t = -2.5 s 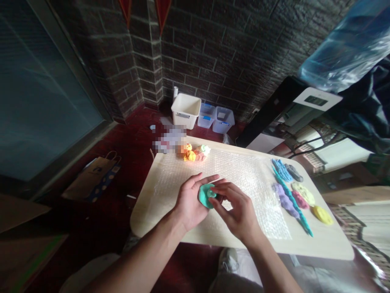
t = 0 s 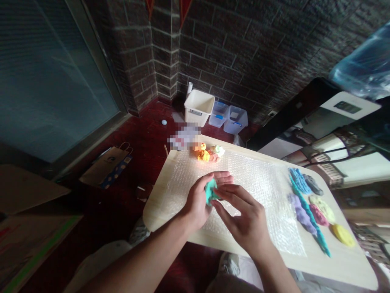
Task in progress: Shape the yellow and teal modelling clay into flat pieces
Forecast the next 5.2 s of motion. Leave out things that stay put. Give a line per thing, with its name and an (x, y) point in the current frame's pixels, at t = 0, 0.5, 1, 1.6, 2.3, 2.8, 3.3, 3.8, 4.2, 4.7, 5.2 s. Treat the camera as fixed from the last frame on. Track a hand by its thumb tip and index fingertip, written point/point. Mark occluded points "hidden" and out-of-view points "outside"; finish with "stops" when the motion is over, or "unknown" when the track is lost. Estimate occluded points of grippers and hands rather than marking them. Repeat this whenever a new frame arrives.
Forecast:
teal clay lump: (210, 191) (213, 194) (212, 193) (211, 194) (211, 197) (210, 197) (221, 206) (244, 249) (236, 233) (210, 221) (219, 215)
left hand: (215, 173)/(229, 175) (215, 176)/(227, 177) (216, 176)/(229, 175) (219, 177)/(230, 179) (218, 178)/(230, 179) (213, 173)/(224, 183) (207, 178)/(223, 182) (248, 202)/(263, 218) (241, 202)/(253, 207) (213, 199)/(226, 207) (207, 193)/(219, 193)
right hand: (218, 201)/(213, 192) (216, 197)/(215, 192) (216, 200)/(215, 192) (219, 201)/(214, 196) (221, 202)/(214, 197) (215, 199)/(212, 196) (229, 212)/(224, 203) (260, 258)/(252, 259) (246, 238)/(237, 225) (214, 227)/(212, 215) (221, 223)/(221, 211)

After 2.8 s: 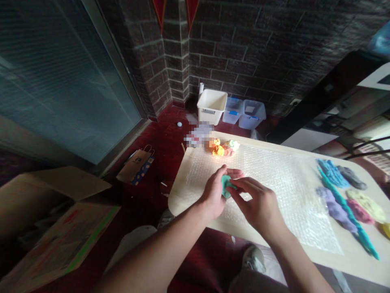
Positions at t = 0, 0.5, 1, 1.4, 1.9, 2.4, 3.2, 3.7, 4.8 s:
teal clay lump: (226, 186) (236, 190) (258, 224) (252, 216) (227, 206) (235, 201) (230, 207) (224, 207) (225, 207)
left hand: (227, 164)/(239, 173) (221, 166)/(236, 169) (260, 184)/(277, 200) (256, 187)/(269, 193) (228, 187)/(242, 194) (222, 181)/(234, 182) (229, 191)/(241, 194) (224, 187)/(236, 194) (228, 187)/(240, 194)
right hand: (231, 188)/(227, 185) (243, 196)/(238, 188) (274, 233)/(265, 230) (262, 220)/(253, 210) (231, 212)/(228, 202) (238, 208)/(237, 198) (234, 215)/(232, 204) (228, 215)/(223, 206) (230, 217)/(227, 207)

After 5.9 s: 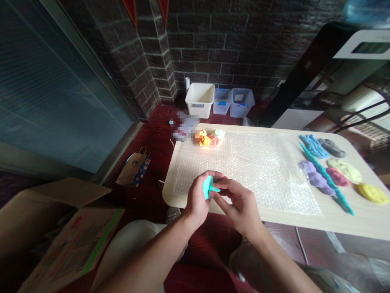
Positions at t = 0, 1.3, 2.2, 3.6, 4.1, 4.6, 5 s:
teal clay lump: (208, 187) (278, 197) (377, 216) hidden (359, 197) stops
left hand: (209, 172)/(221, 176) (198, 164)/(211, 163) (202, 167)/(214, 167) (205, 168)/(215, 168) (201, 164)/(211, 164) (192, 155)/(200, 153) (190, 155)/(197, 153)
right hand: (213, 194)/(212, 188) (280, 206)/(285, 188) (374, 222)/outside unknown

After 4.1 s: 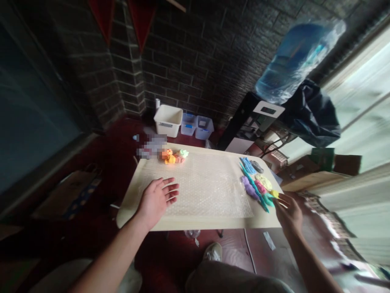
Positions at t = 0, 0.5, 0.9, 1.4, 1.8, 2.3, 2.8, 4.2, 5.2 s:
orange clay lump: (170, 160) (170, 160) (169, 160) (190, 179) (200, 200) (203, 206) (202, 199) (176, 193) (183, 200)
left hand: (163, 180)/(173, 180) (156, 172)/(163, 170) (154, 172)/(161, 170) (157, 174)/(163, 172) (166, 179)/(172, 179) (188, 188)/(191, 192) (188, 189)/(193, 193) (183, 179)/(174, 198) (181, 176)/(189, 195)
right hand: (270, 194)/(276, 195) (185, 166)/(189, 158) (167, 163)/(167, 153) (191, 179)/(185, 173) (200, 182)/(197, 193) (200, 179)/(206, 201) (202, 178)/(201, 197) (200, 185)/(189, 184) (190, 192)/(185, 185)

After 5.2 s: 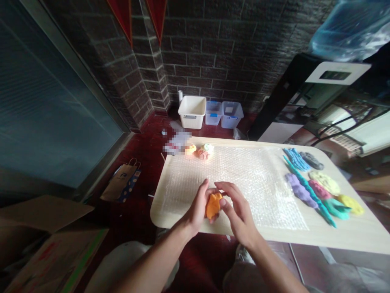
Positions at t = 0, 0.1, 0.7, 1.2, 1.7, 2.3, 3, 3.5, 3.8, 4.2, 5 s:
orange clay lump: (213, 205) (213, 205) (217, 197) (240, 202) (256, 204) (217, 203) (201, 224) (192, 219) (204, 215) (221, 204) hidden
left hand: (209, 178)/(220, 200) (209, 178)/(221, 194) (224, 189)/(218, 206) (242, 188)/(237, 205) (262, 183)/(255, 196) (217, 191)/(216, 201) (204, 199)/(205, 218) (175, 177)/(198, 174) (172, 182)/(196, 177) (177, 184)/(194, 177) (229, 175)/(234, 177)
right hand: (221, 199)/(214, 188) (217, 201)/(211, 191) (233, 187)/(218, 188) (253, 188)/(229, 185) (267, 194)/(252, 197) (226, 192)/(216, 206) (203, 221)/(192, 211) (183, 219)/(181, 198) (192, 205)/(191, 199) (210, 187)/(217, 205) (240, 164)/(240, 184)

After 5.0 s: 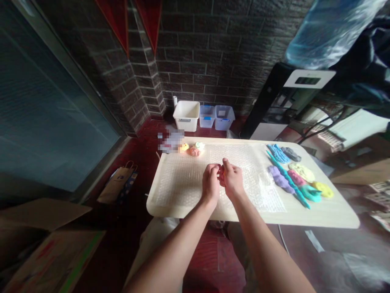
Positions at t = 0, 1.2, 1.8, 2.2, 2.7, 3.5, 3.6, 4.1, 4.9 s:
orange clay lump: hidden hidden hidden (214, 176) (216, 173) (217, 174) (218, 175) (219, 172) (218, 166)
left hand: (216, 166)/(221, 168) (207, 156)/(211, 166) (222, 158)/(218, 172) (213, 156)/(218, 176) (215, 157)/(220, 176) (213, 158)/(220, 177) (216, 160)/(217, 180) (214, 160)/(218, 177) (213, 157)/(215, 164)
right hand: (225, 155)/(225, 173) (205, 178)/(203, 162) (223, 165)/(215, 164) (218, 168)/(211, 167) (219, 166)/(211, 169) unknown

